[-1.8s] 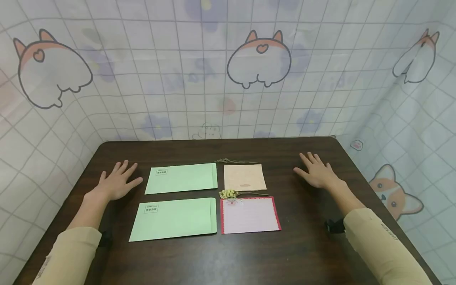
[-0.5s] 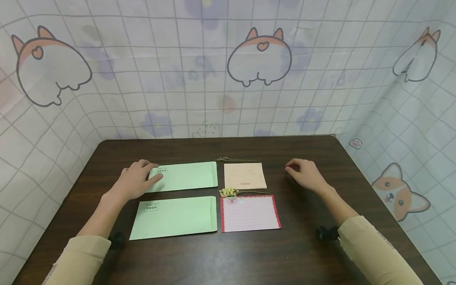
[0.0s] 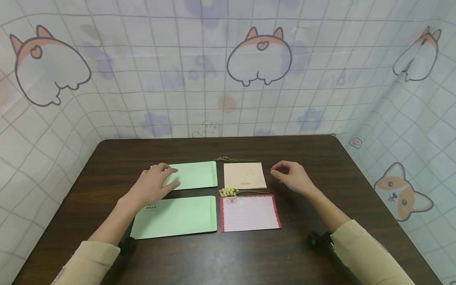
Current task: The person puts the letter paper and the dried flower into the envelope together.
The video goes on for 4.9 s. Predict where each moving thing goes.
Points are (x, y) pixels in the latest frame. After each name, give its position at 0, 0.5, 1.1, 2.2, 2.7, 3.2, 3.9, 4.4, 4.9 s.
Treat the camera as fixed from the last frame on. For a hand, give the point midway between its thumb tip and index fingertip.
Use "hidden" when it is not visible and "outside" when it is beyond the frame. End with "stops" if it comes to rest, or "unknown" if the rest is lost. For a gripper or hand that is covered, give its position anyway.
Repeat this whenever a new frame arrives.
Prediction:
left hand: (180, 176) (191, 183) (200, 198) (201, 212) (201, 211) (196, 211) stops
right hand: (269, 171) (256, 176) (235, 186) (213, 205) (210, 207) (211, 205) (238, 198) (260, 194) (269, 194)

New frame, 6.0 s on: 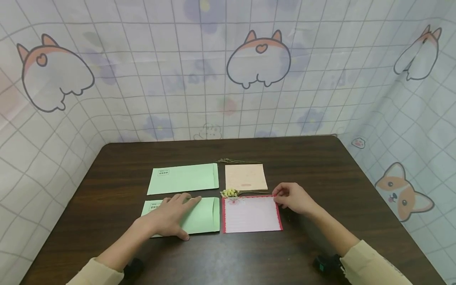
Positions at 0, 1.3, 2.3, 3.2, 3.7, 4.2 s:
red-bordered letter paper: (252, 214) (244, 211) (234, 214) (224, 214) stops
right hand: (271, 195) (266, 195) (253, 197) (242, 197) (236, 197) (231, 198)

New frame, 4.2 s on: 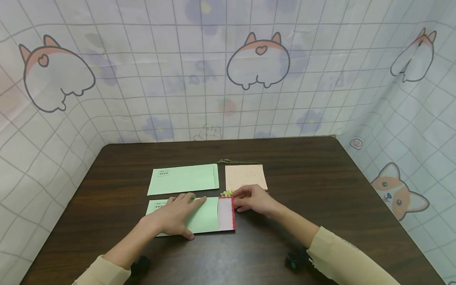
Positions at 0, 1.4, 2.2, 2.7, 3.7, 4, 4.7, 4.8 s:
yellow dried flower: (229, 193) (229, 193) (229, 193) (229, 193) (229, 193) (238, 194) stops
right hand: (231, 198) (221, 198) (233, 199) (251, 198) (263, 189) stops

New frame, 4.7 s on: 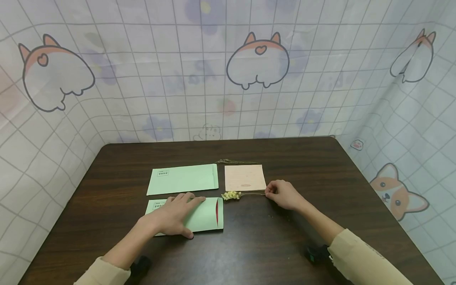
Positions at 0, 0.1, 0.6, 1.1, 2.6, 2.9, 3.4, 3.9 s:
yellow dried flower: (238, 195) (238, 195) (236, 200) (229, 205) (221, 204) (221, 205) stops
right hand: (264, 192) (265, 192) (262, 195) (254, 197) (241, 201) (237, 202) (231, 205) (227, 205)

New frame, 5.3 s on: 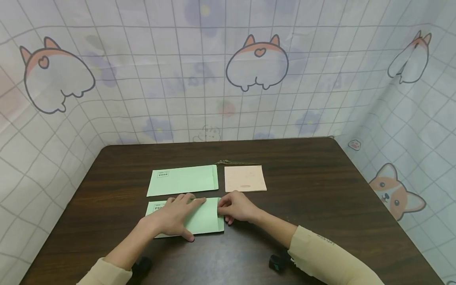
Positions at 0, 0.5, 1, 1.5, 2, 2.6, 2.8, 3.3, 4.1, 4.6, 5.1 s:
left hand: (202, 215) (202, 210) (200, 189) (198, 179) stops
right hand: (217, 209) (221, 207) (224, 186) (220, 174) (216, 172) (214, 173) (213, 173) (213, 174) (214, 175) (231, 174) (245, 172)

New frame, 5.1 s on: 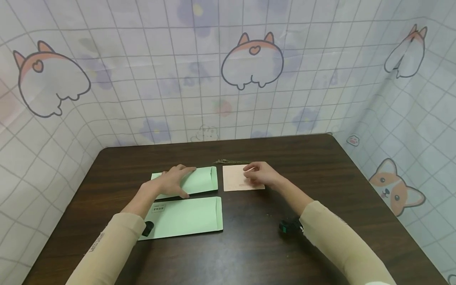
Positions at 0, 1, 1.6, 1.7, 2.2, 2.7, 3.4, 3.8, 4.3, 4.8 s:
peach letter paper: (243, 177) (243, 177) (241, 178) (241, 178) (241, 177) (240, 170) (233, 176) (232, 177) (231, 177) (227, 177)
right hand: (243, 171) (256, 167) (256, 168) (256, 167) (257, 166) (257, 163) (249, 165) (247, 166) (246, 167) (243, 167)

